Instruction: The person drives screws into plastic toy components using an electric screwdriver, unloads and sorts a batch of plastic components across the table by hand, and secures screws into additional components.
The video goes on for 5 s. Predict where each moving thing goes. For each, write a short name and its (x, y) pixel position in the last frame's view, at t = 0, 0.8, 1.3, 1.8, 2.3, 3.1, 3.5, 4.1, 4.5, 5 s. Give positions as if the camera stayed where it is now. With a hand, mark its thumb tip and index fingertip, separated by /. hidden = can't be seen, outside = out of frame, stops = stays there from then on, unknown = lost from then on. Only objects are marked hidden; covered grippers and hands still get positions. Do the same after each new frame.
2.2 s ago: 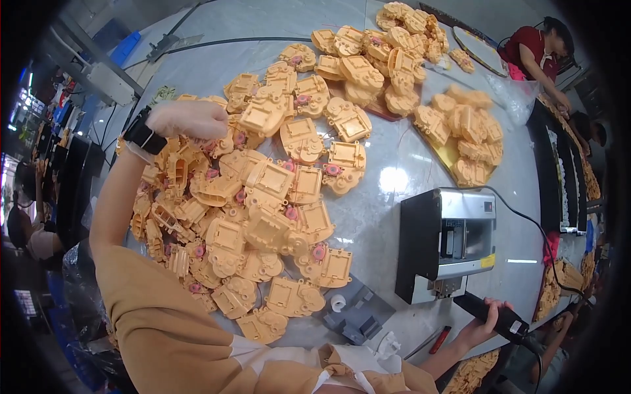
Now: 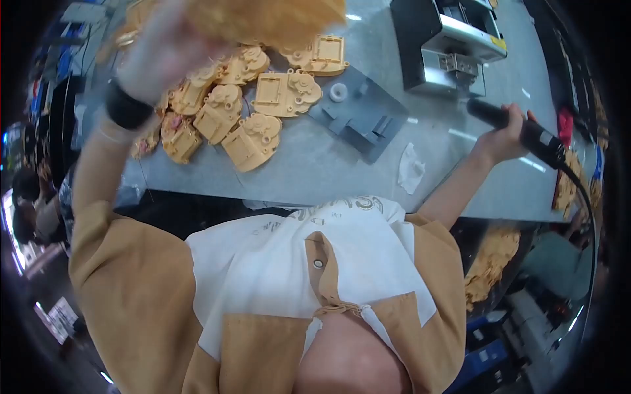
black electric screwdriver: (520, 130) (517, 141) (514, 140) (514, 139) (552, 127) (482, 170) (467, 155) (462, 152) (533, 105) (427, 156)
tan plastic toy housing: (266, 16) (388, 105) (378, 111) (379, 117) (384, 121) (380, 118) stops
gray plastic assembly jig: (359, 113) (372, 131) (367, 137) (369, 117) stops
left hand: (181, 28)/(195, 4) (374, 132)/(411, 83) (343, 124)/(395, 88) (377, 155)/(411, 93) (373, 156)/(398, 97) (367, 147)/(376, 93) (364, 146)/(374, 100) (361, 146)/(373, 99) (361, 149)/(374, 98) (363, 148)/(368, 95)
right hand: (515, 107)/(530, 113) (517, 122)/(530, 129) (517, 122)/(529, 128) (516, 120)/(529, 127) (558, 110)/(574, 100) (488, 172)/(524, 138) (462, 149)/(494, 118) (450, 143)/(481, 120) (522, 79)/(542, 72) (424, 165)/(467, 126)

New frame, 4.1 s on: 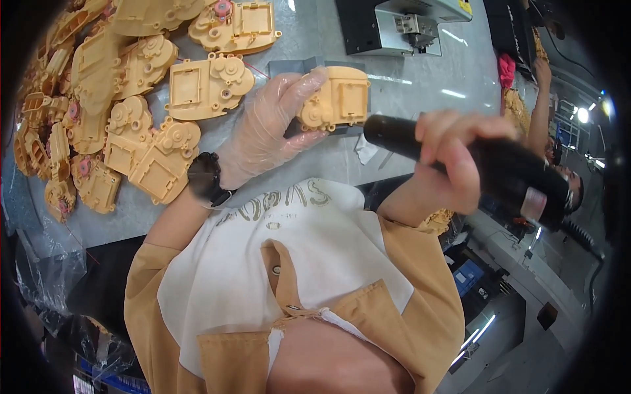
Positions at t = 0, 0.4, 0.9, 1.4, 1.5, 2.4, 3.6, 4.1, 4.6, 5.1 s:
black electric screwdriver: (471, 160) (519, 86) (448, 183) (419, 170) (416, 173) (354, 178) (350, 176) (351, 178) (519, 93) (484, 153)
tan plastic toy housing: (332, 98) (332, 97) (330, 99) (328, 98) (328, 99) (314, 107) (317, 105) (318, 106) (328, 98) (329, 98)
left hand: (312, 132)/(323, 76) (313, 137)/(328, 76) (316, 135)/(318, 73) (304, 138)/(313, 74) (304, 138)/(314, 74) (310, 130)/(308, 75) (309, 130)/(310, 74) (309, 130)/(312, 75) (313, 133)/(316, 70) (316, 130)/(312, 65)
right hand: (456, 148)/(493, 123) (510, 59)/(531, 55) (442, 191)/(504, 156) (399, 164)/(434, 127) (392, 166)/(430, 134) (352, 180)/(402, 140) (354, 188)/(393, 145) (352, 188)/(392, 143) (524, 70)/(543, 69) (510, 162)/(549, 128)

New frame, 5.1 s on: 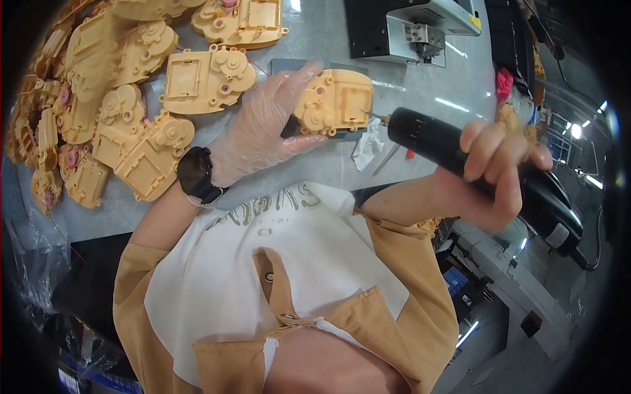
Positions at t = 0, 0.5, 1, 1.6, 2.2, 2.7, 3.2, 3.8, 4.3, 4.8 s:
black electric screwdriver: (488, 169) (463, 100) (443, 70) (505, 223) (467, 171) (473, 177) (470, 183) (461, 168) (471, 195) (470, 191)
tan plastic toy housing: (332, 101) (328, 102) (326, 101) (333, 107) (71, 359) hidden hidden hidden hidden hidden
tan plastic toy housing: (155, 156) (155, 156) (155, 156) (155, 156) (155, 156) (175, 138) (252, 175) (356, 183) (351, 129) (347, 103)
left hand: (316, 133)/(319, 66) (310, 134)/(313, 69) (310, 135)/(315, 69) (332, 105)/(316, 59) (79, 360)/(60, 351) (198, 166)/(176, 106) (225, 125)/(196, 83) (327, 190)/(360, 171) (342, 170)/(345, 136) (341, 86)/(331, 76)
right hand: (512, 180)/(552, 150) (447, 76)/(490, 34) (426, 45)/(452, 8) (531, 249)/(553, 234) (493, 174)/(504, 158) (499, 179)/(509, 164) (493, 184)/(506, 166) (481, 162)/(493, 148) (495, 199)/(502, 188) (492, 195)/(499, 182)

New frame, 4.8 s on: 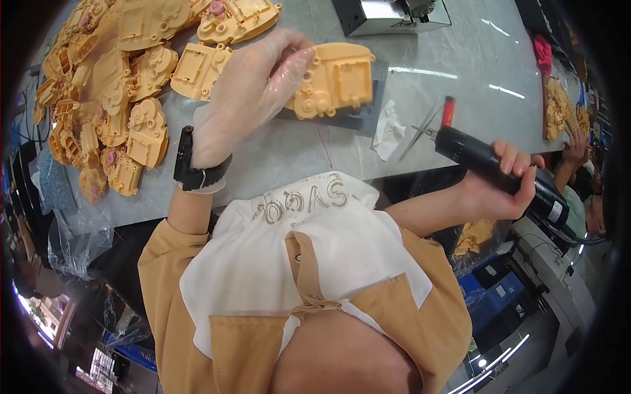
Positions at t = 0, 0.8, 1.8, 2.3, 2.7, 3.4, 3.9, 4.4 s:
black electric screwdriver: (505, 173) (544, 54) (453, 117) (422, 110) (551, 83) (475, 111) (453, 126) (447, 167)
tan plastic toy housing: (329, 80) (329, 84) (327, 82) (327, 83) (323, 82) (316, 83) stops
left hand: (310, 62)/(304, 56) (330, 122)/(337, 43) (318, 113)/(305, 51) (317, 114)/(304, 52) (320, 124)/(293, 49) (312, 122)/(291, 63) (291, 133)/(294, 117) (276, 134)/(281, 128)

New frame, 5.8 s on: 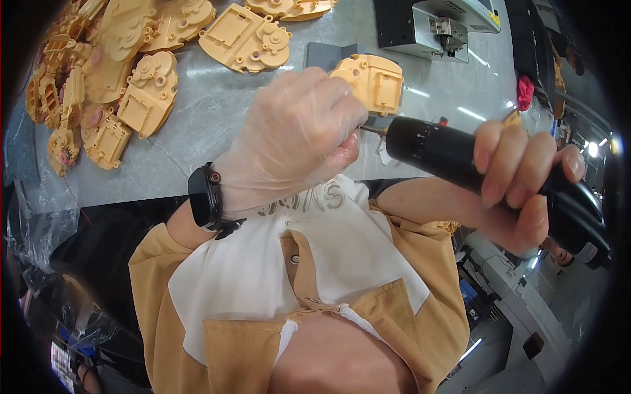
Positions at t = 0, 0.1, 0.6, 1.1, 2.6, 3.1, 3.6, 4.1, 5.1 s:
black electric screwdriver: (498, 175) (496, 172) (486, 155) (464, 132) (514, 102) (496, 62) (494, 65) (510, 168) (487, 153)
tan plastic toy housing: (367, 84) (367, 84) (366, 84) (365, 84) (363, 83) (362, 82) (366, 84) (360, 70) hidden
tan plastic toy housing: (106, 136) (106, 136) (106, 136) (106, 136) (106, 136) (106, 136) (106, 136) (106, 136) (97, 146)
left hand: (333, 127)/(349, 120) (334, 131)/(347, 123) (334, 124)/(359, 68) (335, 118)/(357, 62) (346, 122)/(344, 52) (344, 115)/(343, 54) (345, 94)/(346, 52) (336, 76)/(327, 22) (112, 161)/(75, 152)
right hand: (536, 226)/(575, 175) (535, 217)/(572, 166) (505, 172)/(546, 127) (457, 119)/(507, 80) (508, 75)/(539, 51) (465, 22)/(502, 15) (478, 36)/(498, 21) (544, 185)/(549, 171) (514, 153)/(519, 138)

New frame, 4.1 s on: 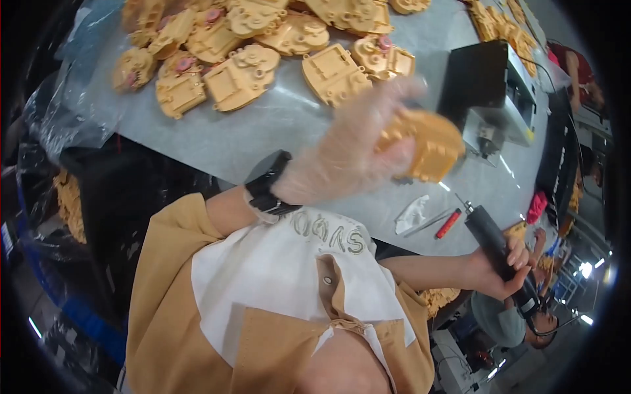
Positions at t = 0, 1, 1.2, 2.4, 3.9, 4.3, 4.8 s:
black electric screwdriver: (501, 256) (485, 242) (488, 241) (487, 258) (529, 224) (498, 236) (495, 221)
tan plastic toy housing: (180, 85) (173, 89) (202, 99) (395, 161) (413, 154) stops
left hand: (403, 142)/(413, 102) (180, 110)/(158, 78) (192, 113)/(162, 87) (372, 176)/(436, 157) (394, 175)/(429, 131) (384, 173)/(420, 133) (386, 170)/(420, 132)
right hand: (526, 274)/(533, 264) (508, 246)/(515, 235) (508, 246)/(516, 232) (505, 263)/(516, 251) (537, 210)/(554, 201) (500, 232)/(529, 216) (485, 198)/(513, 199)

